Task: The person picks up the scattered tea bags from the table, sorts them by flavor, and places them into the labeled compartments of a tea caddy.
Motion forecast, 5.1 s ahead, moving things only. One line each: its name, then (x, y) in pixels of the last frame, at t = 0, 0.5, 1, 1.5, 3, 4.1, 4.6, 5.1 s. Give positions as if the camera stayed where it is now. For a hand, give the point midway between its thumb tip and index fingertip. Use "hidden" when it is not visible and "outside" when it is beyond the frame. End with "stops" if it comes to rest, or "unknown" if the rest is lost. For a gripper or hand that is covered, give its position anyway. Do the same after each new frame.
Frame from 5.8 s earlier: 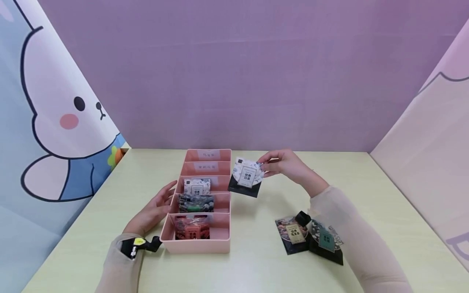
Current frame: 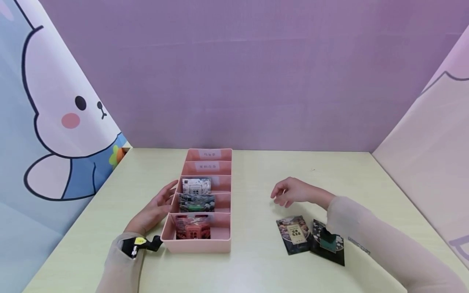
dark tea bag with yellow label: (295, 234) (295, 234) (296, 235) (295, 234) (292, 224) (276, 185) (264, 168) (251, 154)
right hand: (273, 201) (286, 212) (294, 220) (296, 224) (296, 211) (284, 174) (273, 158) (259, 144)

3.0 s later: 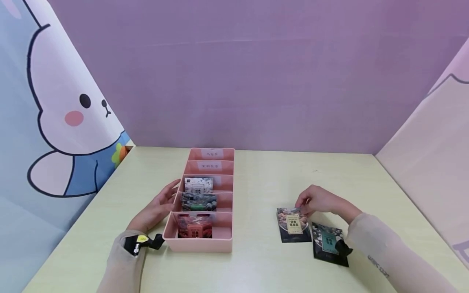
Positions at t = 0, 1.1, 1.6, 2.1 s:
dark tea bag with yellow label: (294, 225) (278, 186) (267, 168) (253, 154)
right hand: (298, 212) (286, 175) (276, 159) (262, 144)

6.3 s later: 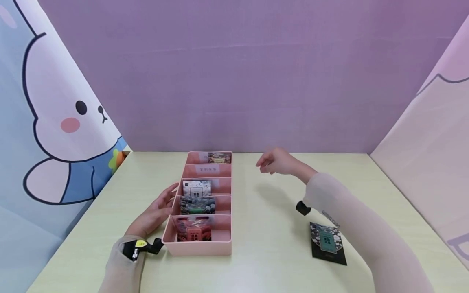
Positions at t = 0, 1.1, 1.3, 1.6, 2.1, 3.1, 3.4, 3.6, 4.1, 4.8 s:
dark tea bag with teal label: (328, 243) (328, 243) (328, 243) (328, 246) (328, 247) (319, 232) (311, 218) (307, 209) (293, 193) (270, 173)
right hand: (258, 169) (307, 220) (308, 225) (309, 232) (313, 230) (307, 213) (301, 201) (296, 192) (282, 176) (260, 156)

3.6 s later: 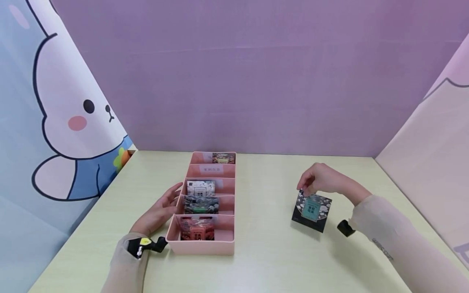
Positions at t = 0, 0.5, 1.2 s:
dark tea bag with teal label: (311, 211) (297, 194) (274, 173)
right hand: (300, 194) (287, 178) (264, 157)

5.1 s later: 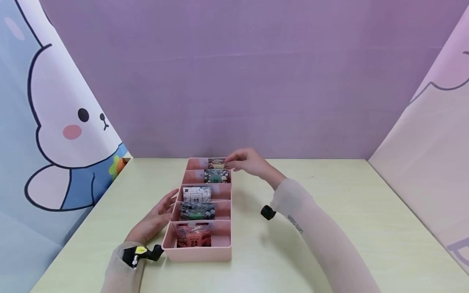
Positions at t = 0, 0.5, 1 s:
right hand: (225, 163) (242, 174) (263, 188)

